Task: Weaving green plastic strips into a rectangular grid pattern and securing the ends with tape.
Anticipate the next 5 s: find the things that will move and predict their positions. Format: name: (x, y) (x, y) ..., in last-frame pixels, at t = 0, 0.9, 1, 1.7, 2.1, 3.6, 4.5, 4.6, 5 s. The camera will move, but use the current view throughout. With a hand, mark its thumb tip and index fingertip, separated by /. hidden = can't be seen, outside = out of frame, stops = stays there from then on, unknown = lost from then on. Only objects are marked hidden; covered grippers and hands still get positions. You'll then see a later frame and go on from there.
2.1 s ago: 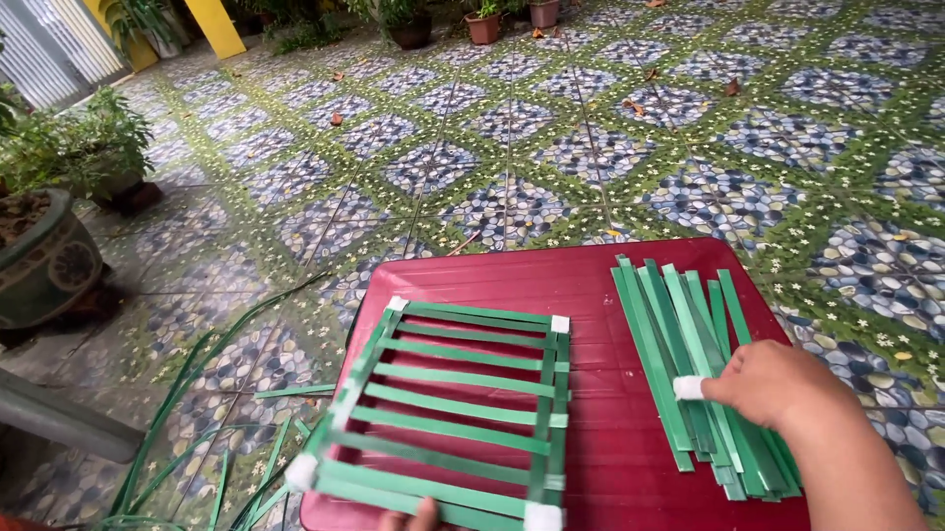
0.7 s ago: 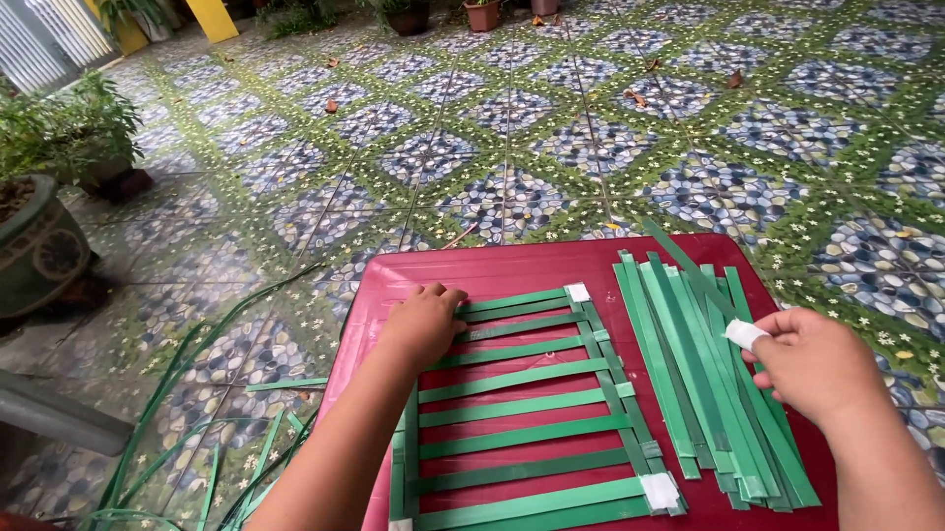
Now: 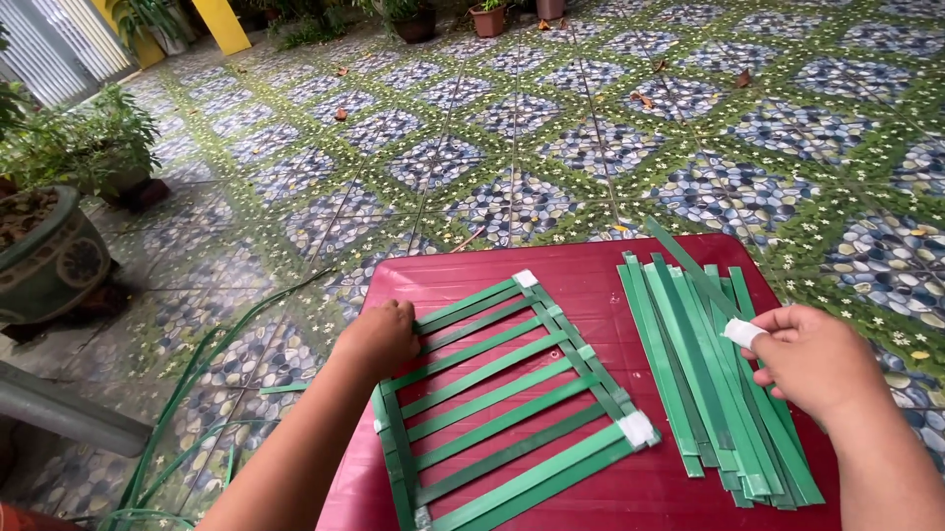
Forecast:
dark green plastic strip: (725, 305) (661, 414) (675, 460) outside outside (608, 517) (477, 438) (477, 427) (497, 399)
left hand: (408, 335)/(404, 321) (460, 370)/(476, 373) (496, 379)/(514, 392) (488, 410)/(506, 417) (471, 407)/(488, 411) (500, 424)/(506, 429) (363, 428)/(366, 423) (368, 423)/(369, 426) (366, 404)/(364, 416)
right hand: (759, 340)/(748, 336) (711, 451)/(682, 431) (739, 501)/(705, 477) outside outside outside (607, 446)/(596, 440) (604, 429)/(598, 414) (630, 394)/(617, 383)

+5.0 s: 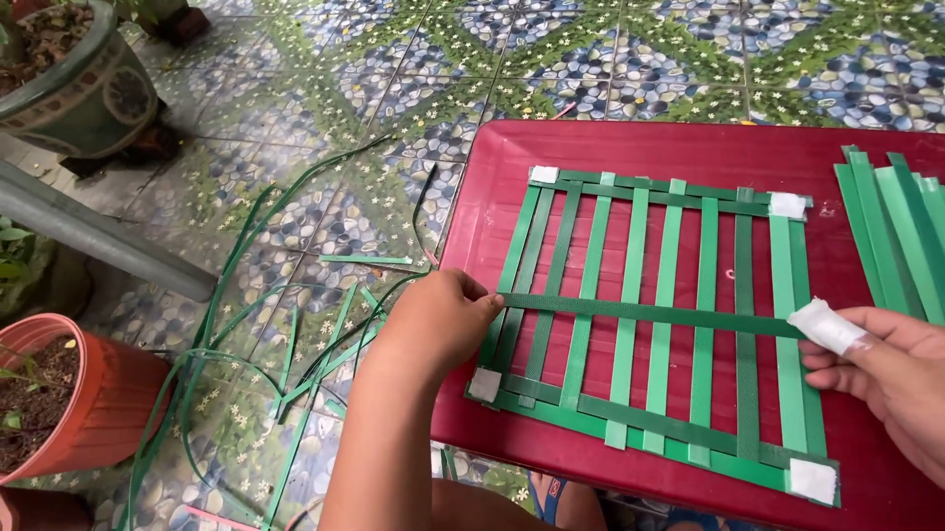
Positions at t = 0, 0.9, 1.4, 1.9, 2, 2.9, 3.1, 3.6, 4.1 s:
dark green plastic strip: (657, 314) (696, 354) (664, 340) (646, 353) (642, 355) (597, 368) (591, 379) (623, 387) (633, 380)
left hand: (497, 297)/(486, 310) (568, 247)/(563, 246) (680, 295)/(669, 269) (714, 353)/(691, 347) (712, 356)/(685, 353) (694, 394)/(686, 395) (691, 405)/(665, 415) (694, 394)/(691, 402) (697, 386)/(693, 393)
right hand: (838, 335)/(811, 317) outside/(894, 350) (862, 370)/(817, 360) (911, 364)/(850, 372) (922, 368)/(862, 395) (878, 371)/(836, 400) (879, 377)/(829, 393) (865, 369)/(834, 381) (881, 383)/(823, 373)

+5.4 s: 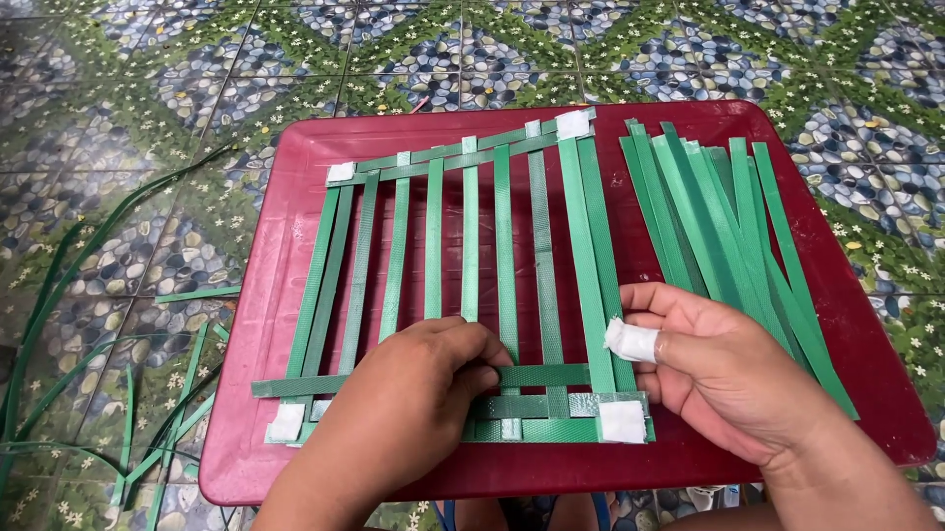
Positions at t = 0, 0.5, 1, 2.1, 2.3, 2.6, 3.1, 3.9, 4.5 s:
green plastic strip grid with taped corners: (461, 280) (458, 279) (456, 289) (453, 290) (453, 290) (451, 292) (453, 290) (435, 301) (435, 301)
dark green plastic strip: (436, 381) (436, 374) (444, 376) (445, 374) (446, 374) (447, 374) (443, 375) (448, 367) (492, 360)
left hand: (481, 378)/(496, 376) (500, 369)/(521, 361) (510, 367)/(528, 358) (516, 367)/(531, 355) (515, 366)/(530, 354) (519, 379)/(529, 358) (479, 388)/(488, 342) (420, 388)/(418, 366) (473, 377)/(474, 351)
right hand: (620, 338)/(609, 299) (620, 337)/(608, 298) (628, 340)/(608, 303) (632, 342)/(605, 302) (635, 345)/(606, 304) (609, 336)/(601, 303) (623, 347)/(605, 303) (622, 317)/(615, 311) (615, 324)/(583, 324)

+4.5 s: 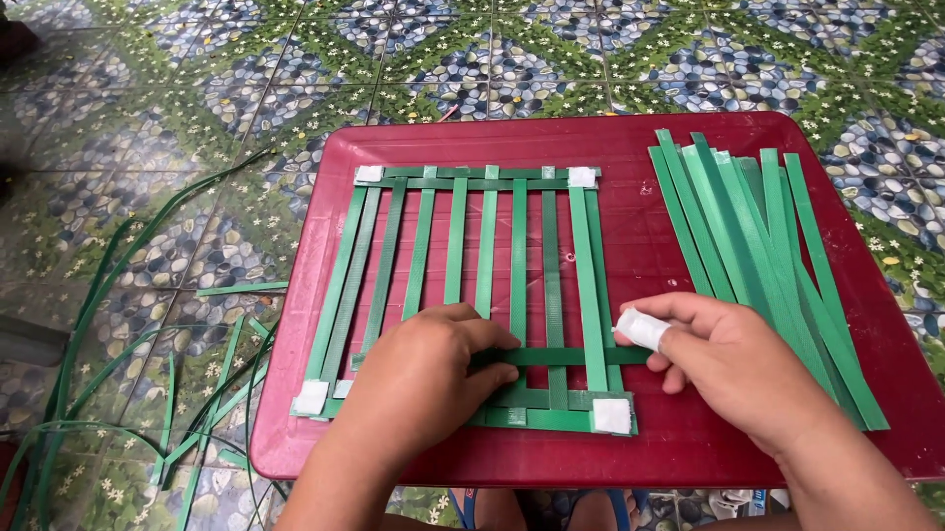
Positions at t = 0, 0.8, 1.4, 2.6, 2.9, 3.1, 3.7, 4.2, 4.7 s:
green plastic strip grid with taped corners: (471, 291) (471, 291) (494, 269) (491, 269) (484, 268) (457, 281) (422, 287) (447, 295) (467, 297)
dark green plastic strip: (524, 357) (554, 349) (611, 326) (644, 338) (638, 341) (619, 340) (640, 311) (634, 301) (630, 298)
left hand: (507, 371)/(508, 348) (570, 469)/(586, 483) (586, 361)/(587, 352) (536, 357)/(520, 322) (514, 354)/(498, 328) (494, 361)/(477, 330) (446, 372)/(433, 335) (474, 380)/(457, 343) (492, 386)/(472, 346)
right hand: (645, 326)/(613, 326) (670, 352)/(632, 344) (718, 301)/(683, 286) (579, 334)/(557, 303) (650, 299)/(637, 264) (651, 315)/(631, 290) (712, 341)/(680, 317) (699, 326)/(665, 302) (685, 329)/(667, 304)

